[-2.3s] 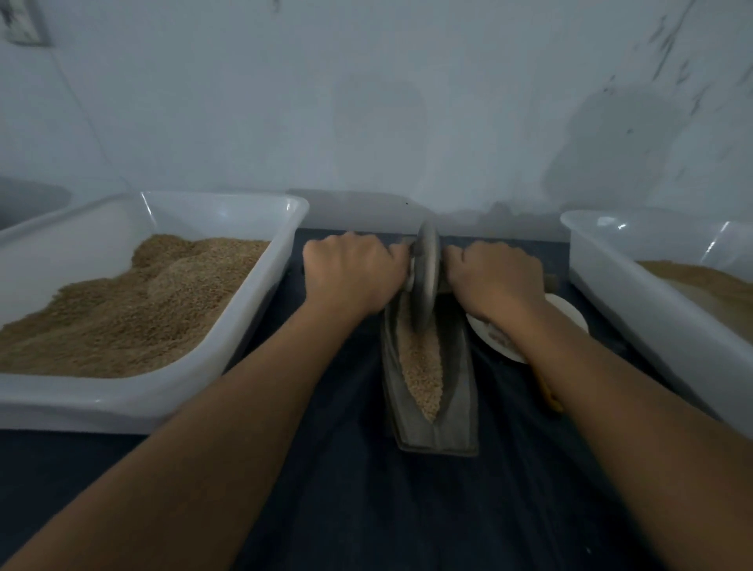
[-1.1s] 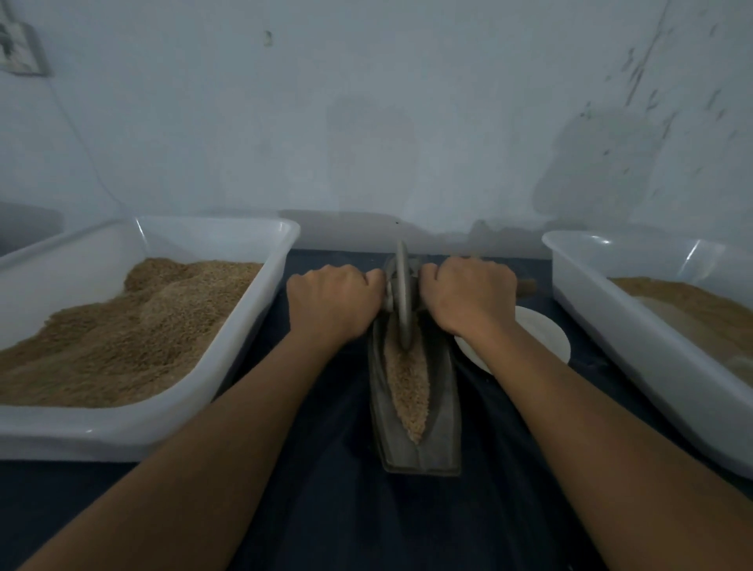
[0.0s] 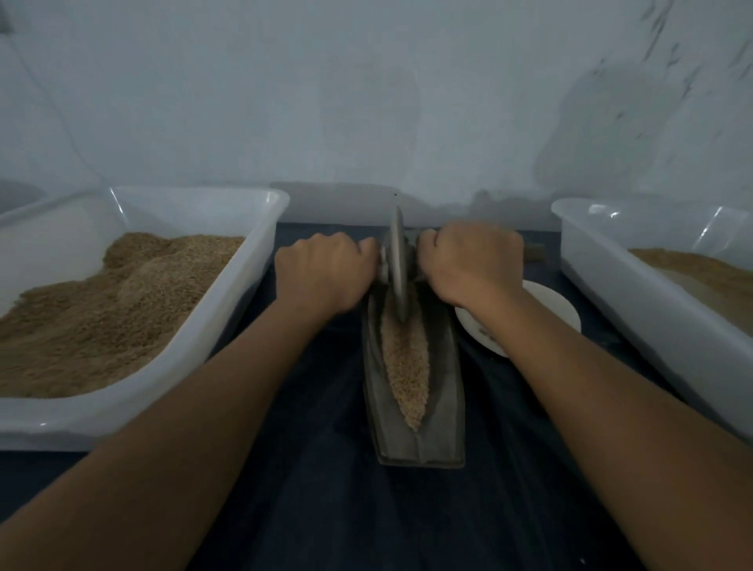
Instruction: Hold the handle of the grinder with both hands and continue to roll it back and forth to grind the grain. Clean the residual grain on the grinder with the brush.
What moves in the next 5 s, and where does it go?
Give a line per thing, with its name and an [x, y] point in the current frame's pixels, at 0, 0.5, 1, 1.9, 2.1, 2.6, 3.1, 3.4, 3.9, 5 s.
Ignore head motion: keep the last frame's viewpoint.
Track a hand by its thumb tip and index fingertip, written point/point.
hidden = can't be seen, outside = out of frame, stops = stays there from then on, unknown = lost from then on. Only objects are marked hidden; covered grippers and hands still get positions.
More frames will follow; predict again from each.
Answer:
metal grinding wheel with handles: [399, 263] [417, 313] [404, 262] [417, 305] [406, 279] [404, 287] [404, 307] [409, 273] [406, 312] [399, 279]
left hand: [359, 242]/[346, 258] [360, 291]/[354, 278] [360, 242]/[349, 260] [364, 275]/[354, 300] [357, 258]/[345, 280] [350, 268]/[343, 290] [347, 295]/[345, 294] [357, 250]/[347, 273] [348, 295]/[354, 285] [339, 240]/[319, 284]
right hand: [433, 224]/[449, 266] [468, 299]/[459, 267] [441, 233]/[451, 273] [464, 287]/[454, 264] [445, 250]/[435, 266] [449, 259]/[445, 279] [446, 284]/[435, 272] [446, 243]/[442, 275] [463, 304]/[450, 269] [579, 250]/[554, 253]

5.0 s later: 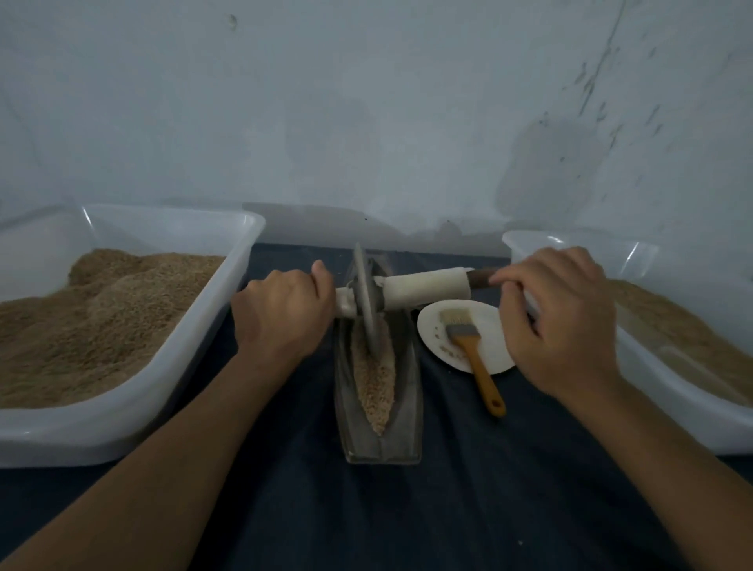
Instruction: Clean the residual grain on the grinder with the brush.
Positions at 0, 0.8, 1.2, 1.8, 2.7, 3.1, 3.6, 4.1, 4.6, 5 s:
metal grinding wheel with handles: [368, 299] [341, 275] [327, 269] [318, 268] [318, 262] [322, 265] [319, 262] stops
orange-handled brush: [473, 357] [488, 322] [493, 261] [406, 317] [404, 299] [406, 300] [420, 276] [389, 259] [393, 252] [402, 281]
left hand: [314, 263]/[294, 303] [290, 262]/[292, 311] [275, 268]/[294, 305] [269, 265]/[285, 298] [266, 261]/[287, 298] [272, 262]/[292, 303] [267, 264]/[288, 299] stops
right hand: [517, 277]/[498, 279] [498, 332]/[478, 316] [553, 199]/[536, 230] [431, 227]/[445, 273] [430, 207]/[443, 258] [437, 222]/[442, 266] [466, 205]/[459, 246] [409, 219]/[410, 241] [411, 216]/[410, 237] [432, 223]/[434, 261]

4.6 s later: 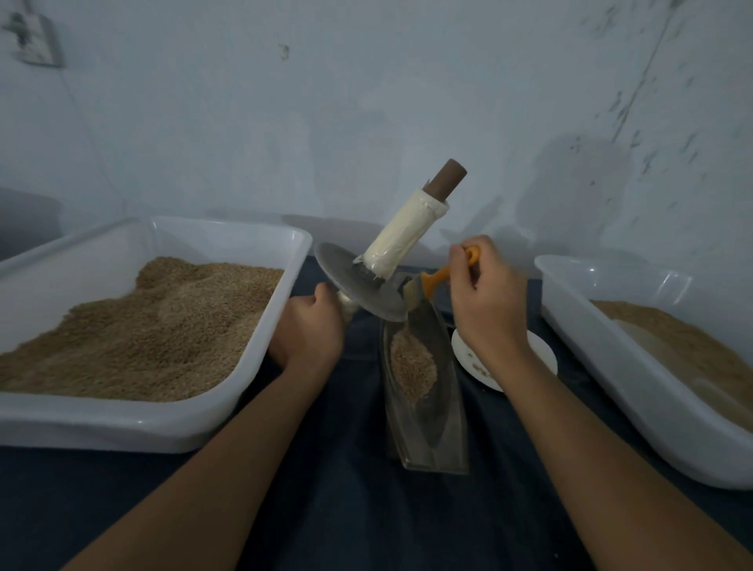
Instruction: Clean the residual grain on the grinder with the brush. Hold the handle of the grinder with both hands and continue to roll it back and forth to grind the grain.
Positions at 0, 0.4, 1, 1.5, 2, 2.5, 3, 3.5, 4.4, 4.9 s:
metal grinding wheel with handles: [364, 279] [364, 279] [363, 278] [364, 278] [364, 279] [366, 279] [370, 283] [390, 301] [417, 332] [416, 320]
orange-handled brush: [439, 278] [450, 304] [447, 286] [450, 296] [456, 316] [450, 332] [470, 319] [530, 310] [515, 389] [515, 389]
left hand: [316, 280]/[337, 312] [316, 281]/[336, 314] [315, 282]/[335, 314] [316, 283]/[334, 315] [317, 281]/[337, 313] [318, 281]/[337, 315] [322, 284]/[337, 319] [338, 293]/[343, 332] [366, 300]/[345, 340] [376, 289]/[348, 306]
right hand: [456, 246]/[454, 263] [479, 254]/[478, 289] [470, 254]/[468, 278] [476, 263]/[474, 293] [478, 279]/[480, 309] [475, 294]/[477, 325] [507, 280]/[503, 314] [560, 294]/[547, 299] [491, 286]/[489, 308] [444, 289]/[463, 320]

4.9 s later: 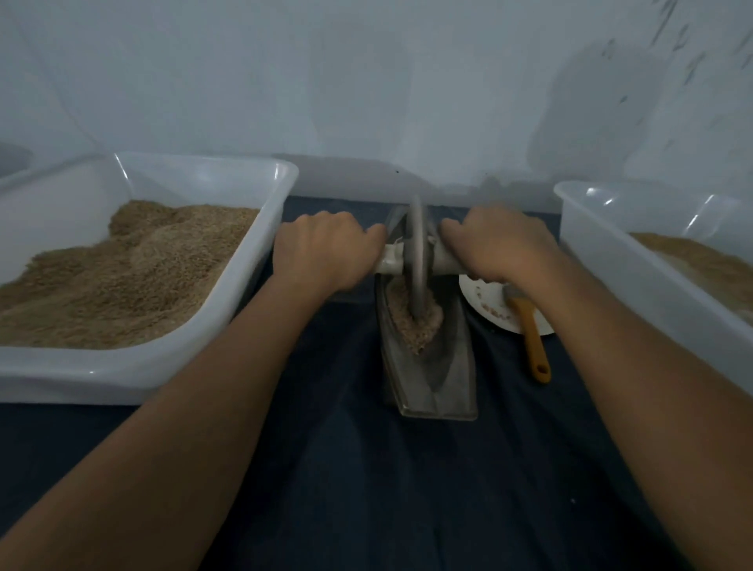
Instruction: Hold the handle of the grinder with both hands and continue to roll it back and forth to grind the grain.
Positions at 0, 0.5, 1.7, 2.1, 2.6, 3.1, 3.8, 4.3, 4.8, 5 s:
metal grinding wheel with handles: [419, 257] [422, 277] [416, 272] [415, 272] [413, 260] [429, 280] [422, 237] [424, 289] [419, 241] [416, 249]
left hand: [372, 223]/[342, 243] [356, 251]/[347, 259] [342, 259]/[345, 264] [328, 274]/[336, 273] [352, 245]/[349, 243] [361, 256]/[348, 272] [375, 205]/[356, 210] [361, 261]/[344, 286] [370, 205]/[352, 222] [363, 226]/[349, 236]
right hand: [450, 219]/[472, 255] [477, 238]/[497, 285] [481, 238]/[496, 291] [478, 237]/[492, 288] [469, 224]/[481, 267] [491, 251]/[496, 295] [458, 211]/[471, 237] [488, 258]/[497, 300] [458, 208]/[472, 247] [463, 216]/[475, 256]

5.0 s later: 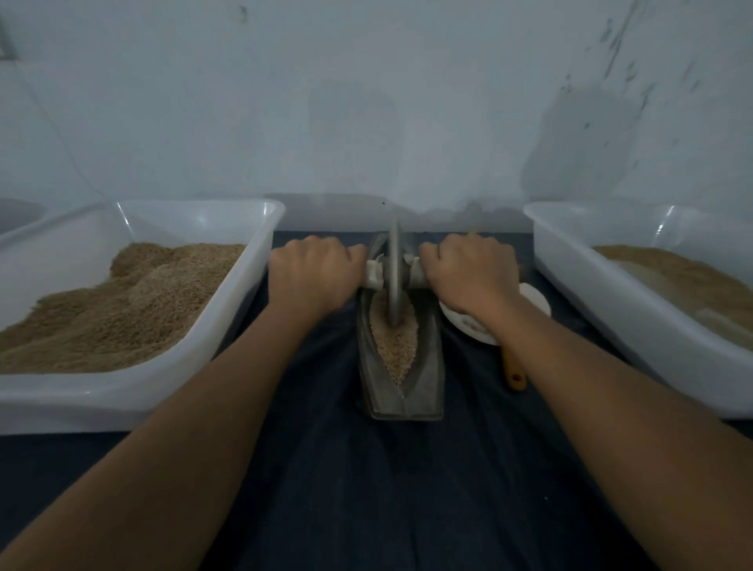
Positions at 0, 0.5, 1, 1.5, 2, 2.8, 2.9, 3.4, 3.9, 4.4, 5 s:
metal grinding wheel with handles: [394, 272] [399, 295] [388, 270] [396, 302] [391, 265] [399, 275] [400, 267] [398, 303] [397, 263] [397, 308] [396, 261]
left hand: [344, 253]/[332, 263] [344, 277]/[330, 295] [344, 255]/[334, 260] [339, 284]/[328, 308] [342, 248]/[335, 255] [344, 257]/[341, 270] [348, 245]/[343, 257] [336, 292]/[333, 308] [348, 237]/[343, 230] [342, 297]/[332, 261] [344, 248]/[340, 261]
right hand: [434, 239]/[450, 275] [449, 271]/[459, 311] [424, 229]/[445, 264] [450, 273]/[463, 308] [425, 227]/[444, 264] [444, 247]/[456, 282] [440, 238]/[453, 273] [452, 274]/[463, 310] [442, 230]/[449, 257] [455, 292]/[451, 270] [447, 242]/[449, 275]

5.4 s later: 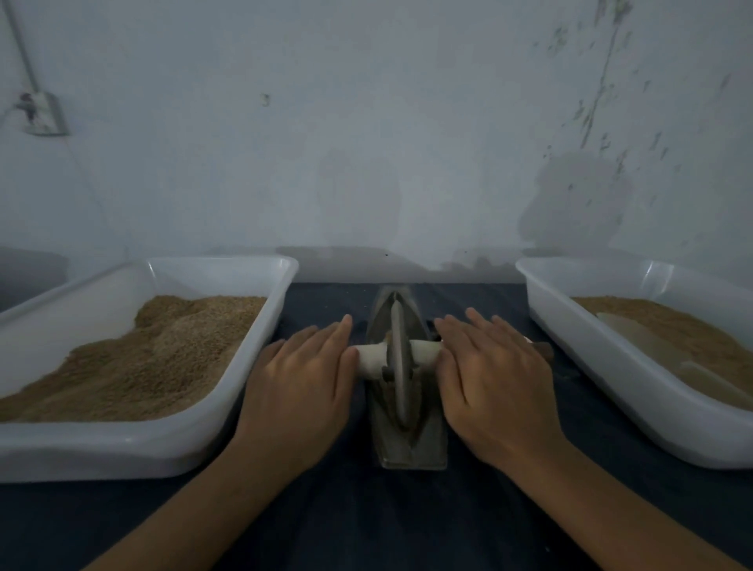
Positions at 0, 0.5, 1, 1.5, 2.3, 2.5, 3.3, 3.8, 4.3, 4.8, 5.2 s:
metal grinding wheel with handles: [400, 359] [396, 307] [411, 361] [391, 311] [398, 337] [403, 314] [400, 335] [396, 336] [398, 336] [398, 345] [403, 343]
left hand: [347, 350]/[344, 321] [351, 298]/[346, 312] [357, 340]/[354, 311] [348, 302]/[342, 316] [350, 329]/[345, 327] [353, 303]/[348, 309] [352, 327]/[344, 328] [349, 330]/[344, 327] [350, 324]/[341, 335] [344, 330]/[347, 332] [350, 322]/[351, 333]
right hand: [451, 348]/[446, 327] [431, 285]/[440, 311] [461, 357]/[457, 331] [426, 282]/[439, 314] [435, 311]/[433, 340] [435, 289]/[443, 319] [442, 309]/[443, 343] [437, 309]/[437, 331] [443, 313]/[441, 329] [443, 324]/[437, 321] [450, 325]/[443, 331]

